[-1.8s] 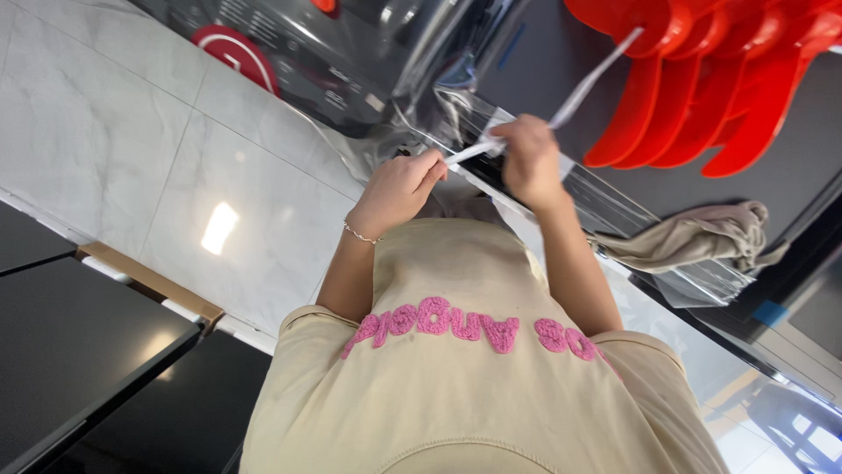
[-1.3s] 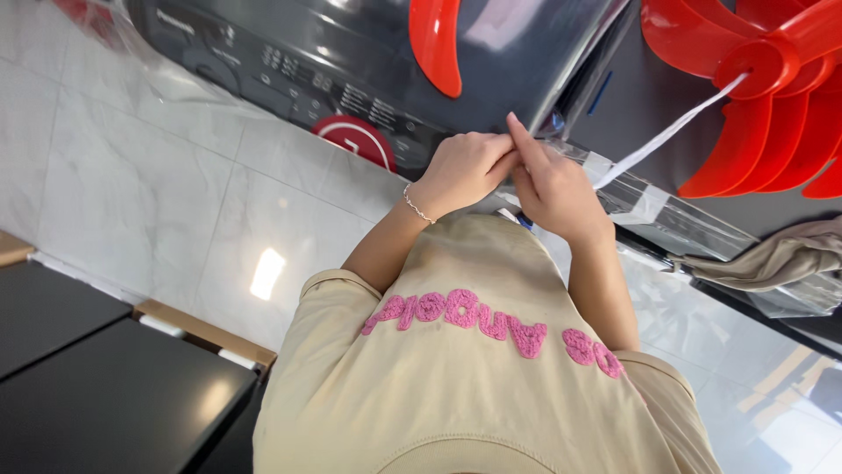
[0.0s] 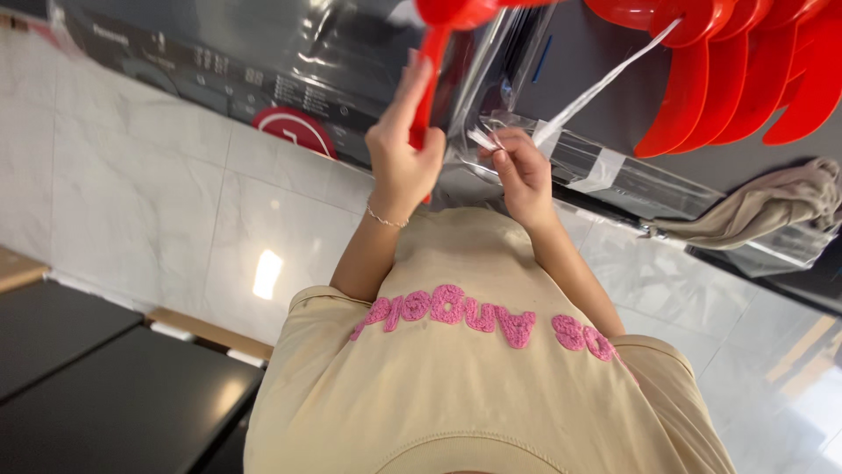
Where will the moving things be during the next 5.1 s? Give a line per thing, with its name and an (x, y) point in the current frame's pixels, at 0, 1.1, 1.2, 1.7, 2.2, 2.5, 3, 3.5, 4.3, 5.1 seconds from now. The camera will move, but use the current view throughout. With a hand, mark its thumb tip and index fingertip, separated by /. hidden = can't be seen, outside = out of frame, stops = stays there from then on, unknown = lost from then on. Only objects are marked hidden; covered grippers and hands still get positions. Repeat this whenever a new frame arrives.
red three-blade fan propeller: (450, 16) (519, 107) (518, 102) (553, 115) (507, 133) (508, 138) (508, 139) (498, 145) (467, 117) (449, 116)
white plastic string: (558, 124) (515, 177) (560, 171) (550, 162) (558, 146) (558, 140) (582, 134) (541, 146) (527, 129) (521, 137)
left hand: (424, 127)/(421, 61) (491, 107)/(491, 66) (482, 97)/(492, 50) (522, 96)/(504, 65) (448, 104)/(514, 98) (465, 99)/(525, 95) (463, 103)/(527, 93) (455, 123)/(502, 97) (412, 117)/(466, 94) (396, 121)/(436, 105)
right hand: (494, 146)/(482, 145) (531, 175)/(526, 172) (573, 171)/(563, 169) (567, 172)/(558, 172) (571, 155)/(568, 149) (569, 151)/(557, 154) (608, 140)/(575, 161) (550, 139)/(538, 127) (559, 119)/(554, 100) (505, 158)/(502, 155)

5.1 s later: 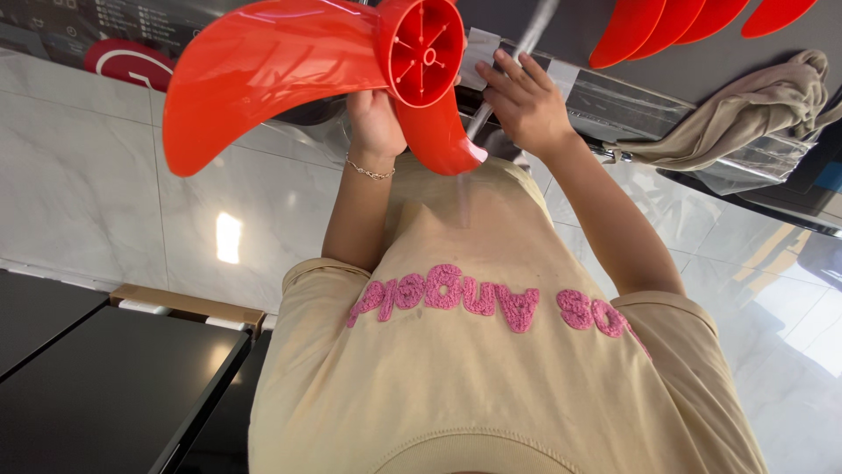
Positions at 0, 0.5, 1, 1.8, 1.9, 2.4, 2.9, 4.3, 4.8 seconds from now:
red three-blade fan propeller: (421, 51) (413, 52) (481, 45) (433, 29) (439, 38) (417, 39) (439, 77) (408, 82) (424, 75)
white plastic string: (510, 68) (590, 18) (541, 9) (500, 88) (514, 58) (487, 85) (511, 47) (515, 63) (509, 59)
left hand: (359, 63)/(405, 37) (353, 58)/outside (429, 35)/outside (385, 20)/(451, 6) (391, 27)/outside (367, 33)/outside (381, 65)/(430, 15) (343, 110)/(385, 25) (361, 87)/(410, 13)
right hand: (493, 96)/(489, 93) outside/(611, 25) (546, 30)/(552, 51) (506, 104)/(509, 115) (499, 115)/(499, 87) (503, 83)/(497, 109) (495, 100)/(469, 61) (499, 87)/(487, 69) (506, 80)/(501, 69)

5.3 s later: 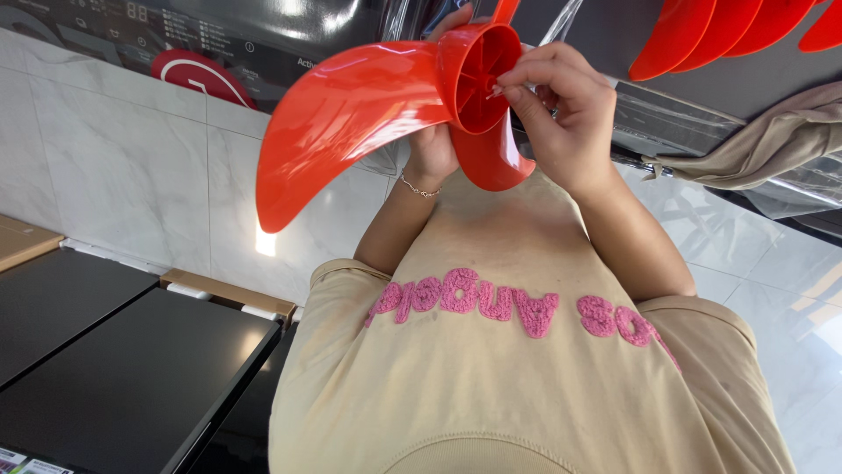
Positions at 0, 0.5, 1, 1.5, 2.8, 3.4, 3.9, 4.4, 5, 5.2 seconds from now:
red three-blade fan propeller: (476, 78) (482, 72) (503, 69) (540, 67) (524, 54) (539, 68) (556, 73) (545, 58) (538, 33) (559, 40)
white plastic string: (505, 90) (549, 40) (537, 78) hidden (555, 53) (571, 70) (512, 78) (499, 67) (500, 34) (482, 42)
left hand: (421, 86)/(464, 23) (445, 85)/(467, 21) (504, 78)/(471, 18) (553, 129)/(504, 48) (472, 62)/(507, 51) (506, 74)/(517, 42) (526, 125)/(523, 53) (507, 91)/(519, 37) (490, 39)/(508, 20) (438, 37)/(458, 31)
right hand: (506, 88)/(507, 81) (521, 83)/(513, 75) (535, 80)/(544, 81) (579, 100)/(572, 83) (557, 75)/(548, 45) (573, 80)/(569, 62) (579, 84)/(597, 77) (553, 97)/(558, 60) (552, 81)/(582, 27) (620, 51)/(613, 27)

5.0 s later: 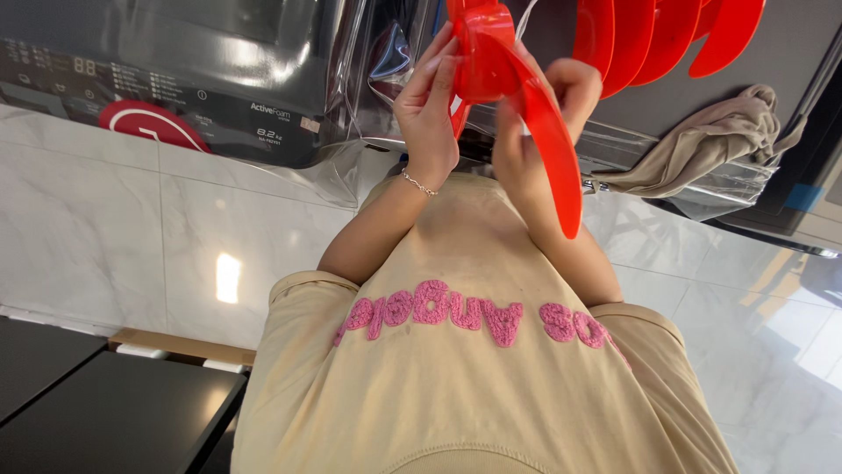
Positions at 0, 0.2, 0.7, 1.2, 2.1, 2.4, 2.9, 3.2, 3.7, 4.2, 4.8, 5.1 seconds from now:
red three-blade fan propeller: (487, 59) (505, 65) (530, 78) (532, 59) (541, 57) (533, 55) (537, 47) (557, 38) (582, 74) (580, 79) (577, 94) (574, 93)
white plastic string: (454, 61) (438, 67) (477, 99) (484, 90) (509, 78) (522, 66) (545, 66) (567, 57) (588, 117) (573, 108) (583, 83) (562, 88)
bundle of red fan propellers: (658, 37) (658, 37) (658, 37) (658, 37) outside outside (626, 14) (615, 49) (654, 29) (656, 37) (644, 52) (641, 53)
left hand: (445, 65)/(460, 48) (397, 62)/(415, 57) (478, 105)/(449, 66) (461, 99)/(445, 124) (532, 85)/(504, 90) (527, 62)/(522, 79) (539, 60)/(528, 88) (566, 62)/(562, 75) (581, 150)/(573, 139) (547, 111)/(538, 110) (560, 49)/(542, 86) (545, 42)/(542, 82)
right hand: (501, 100)/(524, 53) (557, 74)/(550, 54) (578, 116)/(581, 85) (607, 71)/(587, 66) (613, 50)/(590, 62) (623, 38)/(592, 59) (629, 33)/(600, 48) (604, 71)/(574, 81) (605, 80)/(590, 91) (622, 96)/(606, 106) (616, 112)/(606, 120) (619, 96)/(607, 95)

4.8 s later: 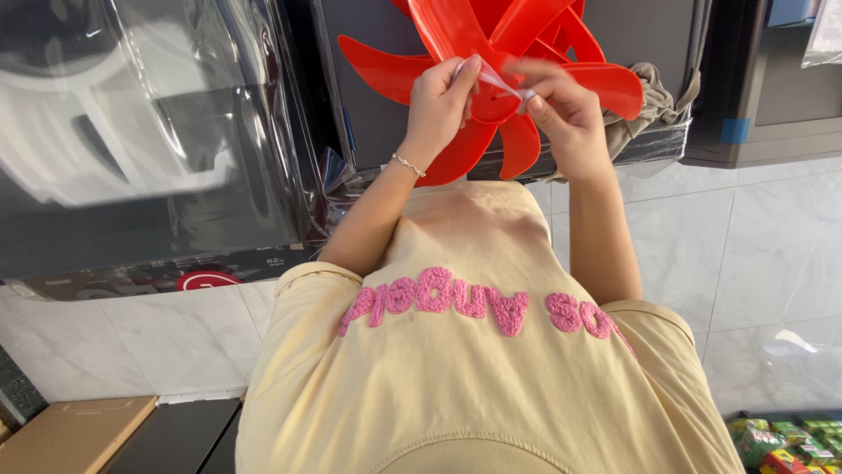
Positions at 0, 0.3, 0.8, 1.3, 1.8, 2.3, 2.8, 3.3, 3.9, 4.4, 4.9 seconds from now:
red three-blade fan propeller: (497, 92) (498, 92) (503, 86) (502, 80) (492, 82) (484, 71) (461, 71) (443, 76) (440, 64) (453, 66) (468, 49)
white plastic string: (500, 82) (485, 91) (512, 80) (510, 99) (478, 97) (482, 99) (477, 86) (487, 71) (432, 79) (464, 129) (476, 95)
bundle of red fan propellers: (553, 37) (552, 39) (556, 34) (558, 37) (553, 29) (552, 23) (534, 22) (506, 16) (508, 15) (533, 25) (569, 67)
left hand: (475, 58)/(474, 93) (460, 56)/(467, 90) (514, 107)/(498, 54) (509, 103)/(513, 89) (520, 126)/(528, 107) (489, 104)/(494, 97) (441, 69)/(457, 70) (443, 70)/(450, 71) (430, 73)/(435, 65) (446, 89)/(441, 85) (431, 70)/(473, 73)
right hand: (529, 99)/(524, 108) (535, 83)/(526, 86) (518, 84)/(510, 73) (513, 113)/(508, 103) (529, 87)/(513, 69) (507, 92)/(495, 81) (529, 112)/(532, 133) (571, 68)/(556, 98) (442, 100)/(444, 71) (444, 99)/(438, 68) (458, 45)/(456, 46)

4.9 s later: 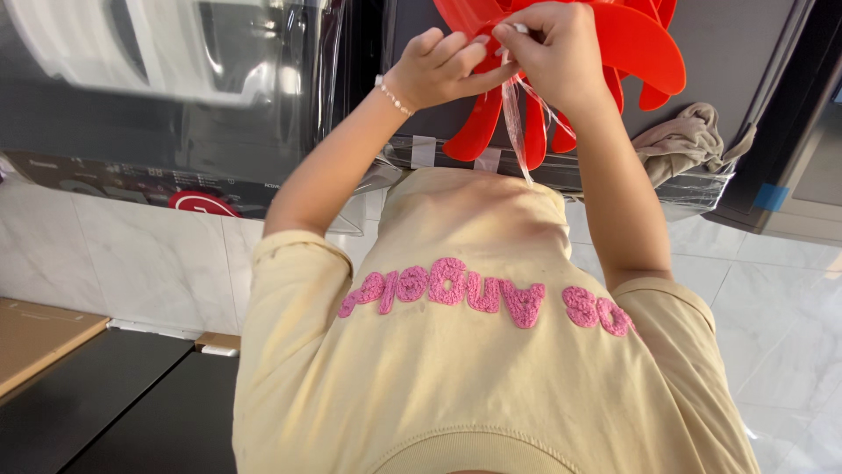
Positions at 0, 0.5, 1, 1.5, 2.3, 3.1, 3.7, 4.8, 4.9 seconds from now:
red three-blade fan propeller: (513, 37) (534, 26) (542, 17) (562, 42) (545, 28) (572, 50) (589, 53) (589, 44) (588, 44)
white plastic string: (510, 87) (507, 96) (524, 90) (548, 114) (535, 102) (548, 82) (589, 76) (617, 70) (617, 70)
bundle of red fan propellers: (612, 76) (619, 70) (635, 61) (645, 31) (674, 60) (712, 65) (673, 61) (689, 46) (693, 47)
left hand: (471, 50)/(514, 62) (479, 61)/(479, 51) (500, 72)/(500, 47) (534, 99)/(534, 83) (486, 72)/(488, 49) (528, 60)/(529, 46) (576, 69)/(560, 89) (553, 59)/(600, 53) (556, 67)/(598, 61)
right hand: (504, 30)/(501, 31) (508, 16)/(509, 17) (532, 24)/(532, 29) (559, 62)/(559, 78) (576, 14)/(565, 26) (634, 39)/(625, 52) (589, 83)/(580, 85) (578, 86)/(600, 76) (586, 84)/(599, 77)

